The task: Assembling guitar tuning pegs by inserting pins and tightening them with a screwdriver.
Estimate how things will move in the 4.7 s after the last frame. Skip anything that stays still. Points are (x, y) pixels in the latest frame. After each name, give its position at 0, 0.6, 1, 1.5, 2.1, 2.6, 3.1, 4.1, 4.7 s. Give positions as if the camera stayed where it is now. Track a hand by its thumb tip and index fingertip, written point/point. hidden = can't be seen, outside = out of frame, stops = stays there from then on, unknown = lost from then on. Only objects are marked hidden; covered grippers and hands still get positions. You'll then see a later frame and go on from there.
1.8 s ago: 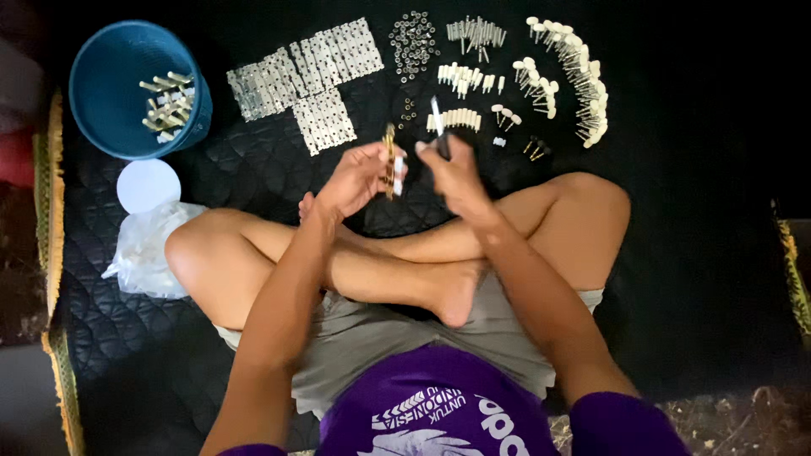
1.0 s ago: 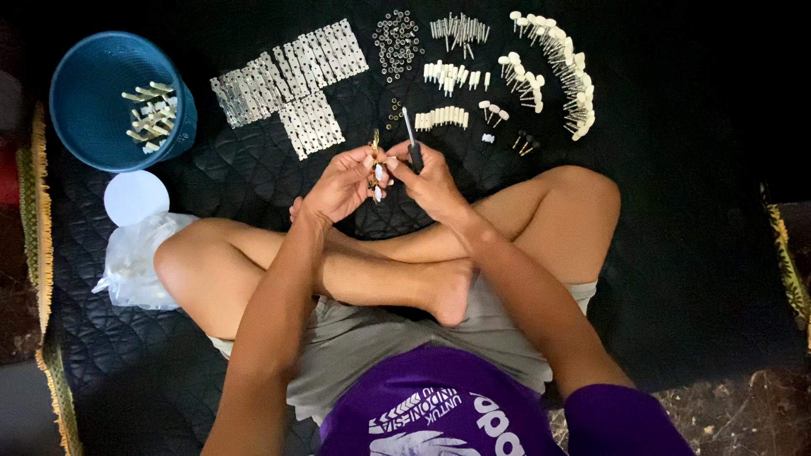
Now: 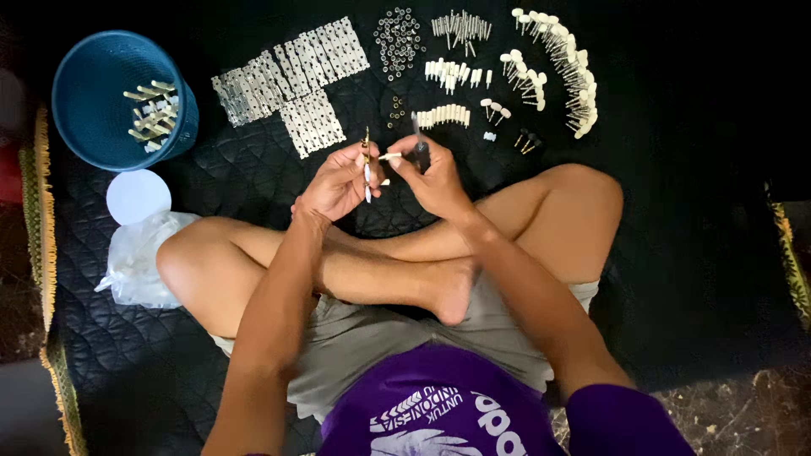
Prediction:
black-handled screwdriver: (419, 143) (494, 69) (475, 54) (461, 47) (393, 127) (378, 150) (380, 141) (401, 100) (392, 114)
gold tuner plate: (366, 160) (369, 158) (382, 153) (384, 149) (375, 154) (376, 153) (379, 157) (363, 150) (364, 150)
white roller pin: (390, 157) (452, 93) hidden hidden hidden hidden hidden hidden hidden
white-knobbed tuning peg: (367, 174) (370, 168) (385, 159) (390, 152) (387, 148) hidden hidden (374, 144) (375, 144)
white-knobbed tuning peg: (367, 194) (371, 190) (383, 182) (389, 175) (390, 170) (391, 171) (394, 176) (381, 165) (381, 166)
left hand: (366, 159)/(380, 153) (366, 156)/(380, 151) (378, 149)/(394, 150) (383, 142)/(397, 143) (376, 142)/(383, 138) (366, 134)/(379, 141) (369, 138)/(385, 146) (350, 130)/(369, 137) (346, 130)/(369, 138)
right hand: (394, 158)/(391, 149) (462, 89)/(459, 86) (476, 72)/(471, 71) (462, 62)/(474, 71) (386, 134)/(380, 123) (381, 149)/(373, 141) (384, 147)/(380, 141) (400, 115)/(398, 112) (403, 123)/(399, 118)

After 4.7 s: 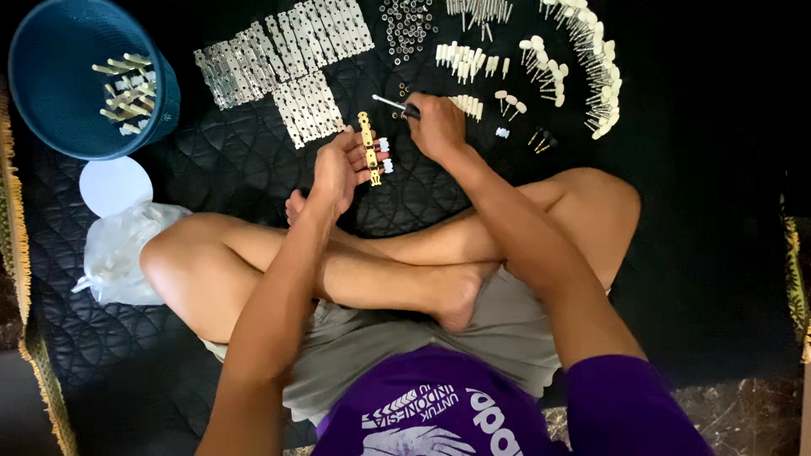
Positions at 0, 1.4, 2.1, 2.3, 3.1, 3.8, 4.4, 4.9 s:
black-handled screwdriver: (400, 106) (410, 151) (507, 121) (508, 120) (412, 150) (393, 170) (386, 170) (385, 173)
gold tuner plate: (370, 148) (384, 159) (372, 153) (374, 152) (357, 131) (350, 125) (352, 129) (360, 141)
white-knobbed tuning peg: (384, 144) (396, 163) hidden hidden (514, 158) stops
white-knobbed tuning peg: (388, 166) (402, 180) (394, 169) (395, 168) (382, 143) (375, 140) (370, 141) (372, 148)
left hand: (351, 126)/(376, 133) (394, 169)/(397, 153) (385, 160)/(389, 151) (385, 160)/(388, 152) (374, 165)/(362, 121) (370, 155)/(359, 124) (367, 151)/(358, 123) (366, 160)/(365, 132)
right hand: (412, 118)/(408, 111) (408, 150)/(404, 143) (509, 138)/(510, 134) (508, 137)/(510, 129) (419, 165)/(415, 140) (399, 177)/(399, 166) (397, 168)/(388, 181) (394, 179)/(384, 187)

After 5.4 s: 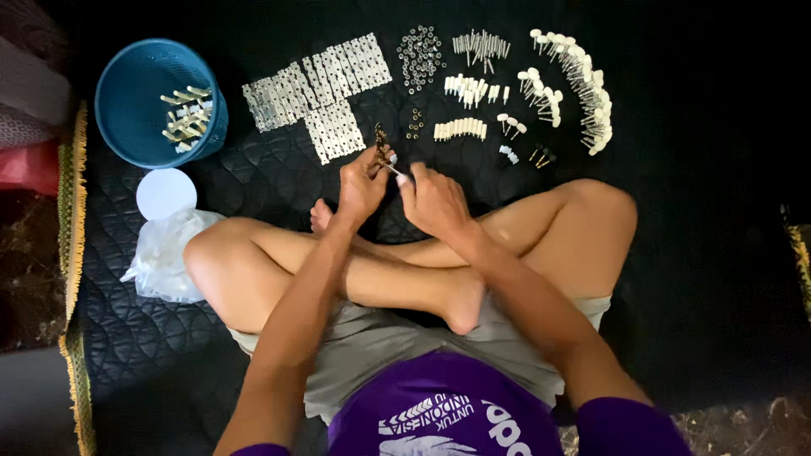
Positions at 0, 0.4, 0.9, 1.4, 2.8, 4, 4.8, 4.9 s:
black-handled screwdriver: (399, 175) (399, 172) (403, 170) (406, 172) (403, 173) (409, 178) (405, 193) (406, 191)
gold tuner plate: (380, 146) (378, 145) (379, 146) (381, 146) (382, 146) (382, 147) (388, 164) (388, 160)
white-knobbed tuning peg: (392, 156) (393, 159) (395, 159) (396, 159) (397, 161) (399, 161) (406, 179) (408, 175)
left hand: (387, 165)/(387, 142) (390, 169)/(386, 144) (392, 170)/(387, 144) (391, 168)/(388, 146) (396, 172)/(389, 146) (395, 172)/(390, 145) (395, 177)/(401, 165) (396, 172)/(401, 160)
right hand: (405, 184)/(411, 170) (404, 176)/(417, 175) (409, 178)/(413, 171) (410, 181)/(407, 172) (407, 175)/(418, 176) (409, 183)/(407, 174) (416, 206)/(409, 198) (415, 202)/(409, 191)

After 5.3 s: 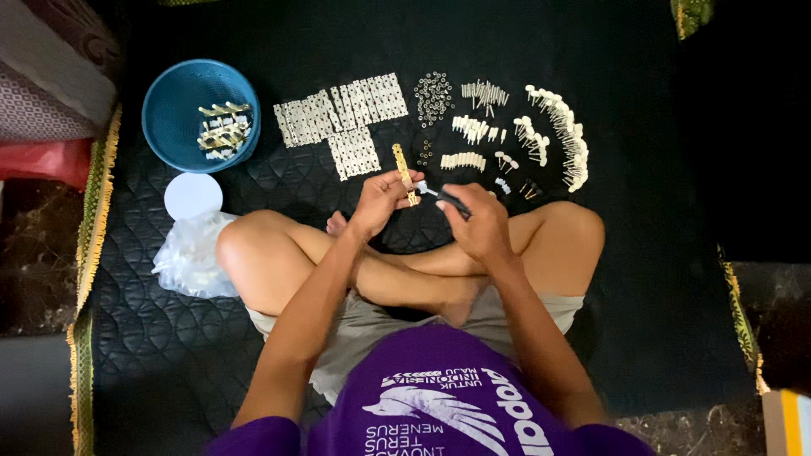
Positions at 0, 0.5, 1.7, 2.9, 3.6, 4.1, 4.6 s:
black-handled screwdriver: (446, 199) (449, 185) (505, 113) (418, 186) (449, 135) (418, 138) (441, 127)
gold tuner plate: (405, 175) (408, 160) (419, 164) (411, 171) (390, 160) stops
white-knobbed tuning peg: (421, 186) (416, 173) (431, 178) hidden (406, 172) stops
left hand: (412, 182)/(416, 174) (408, 167)/(418, 159) (425, 169)/(428, 165) (414, 181)/(417, 173) (393, 164)/(398, 160) stops
right hand: (441, 203)/(442, 186) (431, 189)/(431, 185) (505, 124)/(502, 124) (420, 188)/(418, 182) (444, 145)/(441, 145) (421, 143)/(419, 141) (433, 137)/(432, 134)

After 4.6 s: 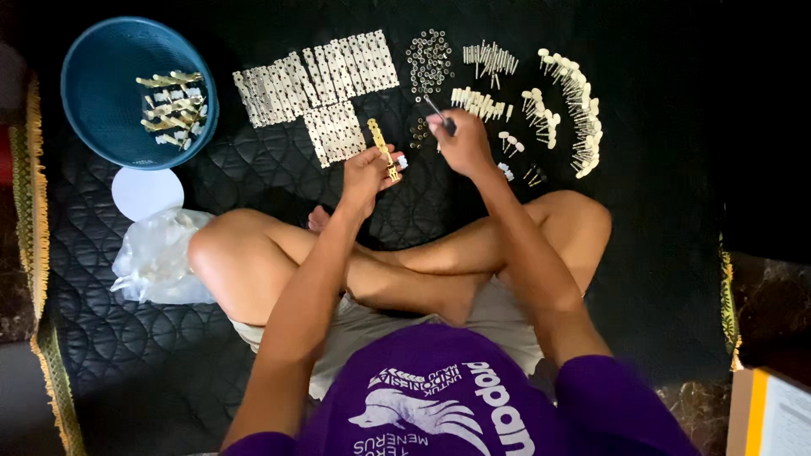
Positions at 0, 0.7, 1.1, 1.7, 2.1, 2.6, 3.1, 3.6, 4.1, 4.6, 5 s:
black-handled screwdriver: (440, 114) (438, 181) (447, 176) (504, 165) (492, 165) (436, 187) (433, 190) (432, 189) (434, 190) (439, 192) (442, 192)
gold tuner plate: (383, 149) (410, 168) (409, 169) (402, 168) (402, 165) (384, 158) (293, 135) (306, 147) stops
white-knobbed tuning peg: (402, 162) (422, 184) (423, 182) (457, 182) (477, 182) (500, 182) stops
left hand: (385, 156)/(392, 149) (416, 177)/(421, 169) (417, 175)/(422, 170) (408, 174)/(411, 167) (407, 171)/(410, 165) (389, 162)/(391, 158) (289, 145)/(290, 140) (299, 151)/(290, 159) (294, 148)/(280, 153) (313, 154)/(299, 155) (302, 154)/(302, 157)
right hand: (431, 127)/(429, 122) (426, 185)/(427, 175) (436, 178)/(438, 168) (504, 178)/(508, 178) (479, 168)/(487, 163) (441, 203)/(445, 185) (437, 206)/(445, 187) (436, 206)/(443, 188) (438, 206)/(445, 188) stops

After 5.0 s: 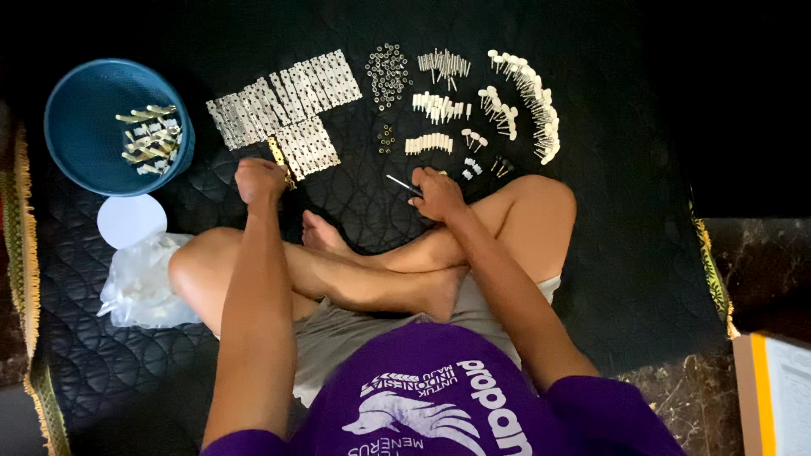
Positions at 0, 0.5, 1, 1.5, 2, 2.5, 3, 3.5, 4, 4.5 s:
black-handled screwdriver: (408, 187) (405, 187) (405, 188) (405, 188) (400, 188) (378, 207) (340, 210) hidden hidden hidden
gold three-peg tuner assembly: hidden hidden hidden hidden hidden (174, 111) (174, 111) (174, 111) (172, 117) (136, 103)
left hand: (275, 169)/(275, 172) (277, 171)/(277, 171) (270, 170)/(256, 174) (262, 154)/(258, 164) (258, 150)/(255, 160) (290, 139)/(291, 142) (257, 118)/(257, 122) (250, 102)/(251, 103) (247, 103)/(246, 103) (287, 110)/(269, 107)
right hand: (411, 201)/(417, 184) (412, 201)/(417, 184) (411, 203)/(415, 186) (412, 204)/(416, 187) (409, 204)/(413, 188) (386, 209)/(401, 204) (242, 94)/(248, 91) (116, 114)/(104, 108) (129, 111)/(129, 110) (96, 107)/(92, 98)

